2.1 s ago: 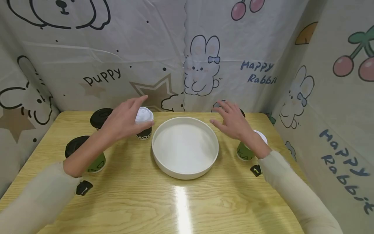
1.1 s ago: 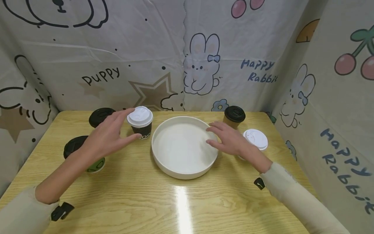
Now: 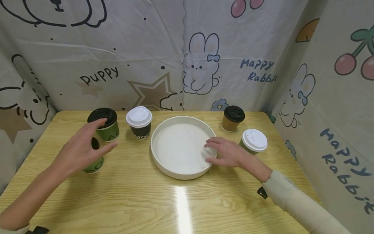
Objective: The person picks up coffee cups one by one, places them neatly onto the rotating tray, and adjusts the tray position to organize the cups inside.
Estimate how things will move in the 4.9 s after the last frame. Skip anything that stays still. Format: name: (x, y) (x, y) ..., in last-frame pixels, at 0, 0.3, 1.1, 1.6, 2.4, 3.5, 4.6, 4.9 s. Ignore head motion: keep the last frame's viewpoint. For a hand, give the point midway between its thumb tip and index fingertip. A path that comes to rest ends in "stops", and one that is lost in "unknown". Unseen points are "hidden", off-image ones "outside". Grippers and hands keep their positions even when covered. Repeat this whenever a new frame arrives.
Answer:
green paper coffee cup with black lid: (88, 156) (88, 156) (88, 156) (88, 156) (88, 156) (84, 153) (103, 147) (124, 145)
left hand: (111, 131) (104, 133) (82, 135) (72, 143) (73, 152) (85, 151) (107, 147) (125, 145)
right hand: (202, 152) (201, 155) (201, 159) (201, 162) (200, 165) unknown

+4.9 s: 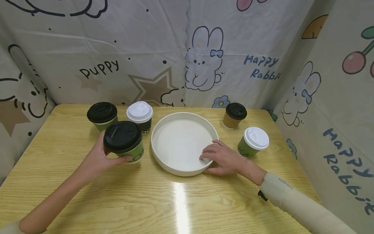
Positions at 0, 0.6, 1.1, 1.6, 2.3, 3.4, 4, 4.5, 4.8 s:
green paper coffee cup with black lid: (125, 142) (152, 139) (163, 138) (174, 141) (179, 151) stops
left hand: (125, 141) (149, 139) (160, 138) (171, 141) (174, 151) (173, 151) (171, 150) (172, 146) (178, 148)

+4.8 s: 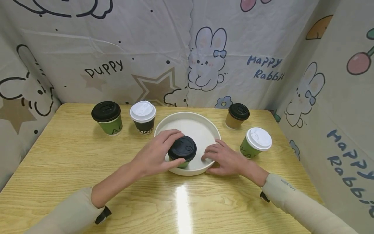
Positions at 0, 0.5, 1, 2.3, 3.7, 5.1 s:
green paper coffee cup with black lid: (182, 151) (182, 152) (182, 151) (175, 147) (169, 142) (168, 138)
left hand: (181, 147) (185, 153) (184, 152) (175, 149) (167, 143) (166, 141)
right hand: (200, 164) (200, 164) (200, 164) (192, 168) (183, 169) (180, 170)

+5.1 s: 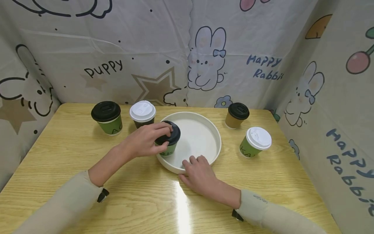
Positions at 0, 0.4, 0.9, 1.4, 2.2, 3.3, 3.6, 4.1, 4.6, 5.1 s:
left hand: (166, 140) (166, 140) (166, 140) (166, 140) (165, 140) (163, 137) (146, 130) (100, 120) (97, 121) (101, 120)
right hand: (180, 170) (180, 170) (183, 171) (199, 166) (206, 155) stops

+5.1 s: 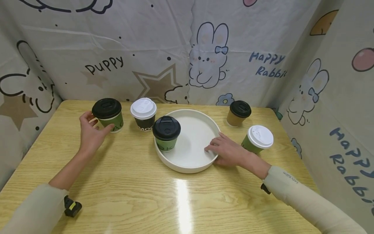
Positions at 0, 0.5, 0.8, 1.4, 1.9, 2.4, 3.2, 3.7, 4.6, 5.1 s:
green paper coffee cup with black lid: (109, 115) (108, 115) (109, 115) (110, 115) (107, 115) (110, 119) (124, 127) (146, 134) (174, 143) (180, 145)
left hand: (102, 117) (103, 115) (104, 114) (105, 112) (104, 114) (107, 117) (120, 126) (140, 133) (166, 143) (173, 144)

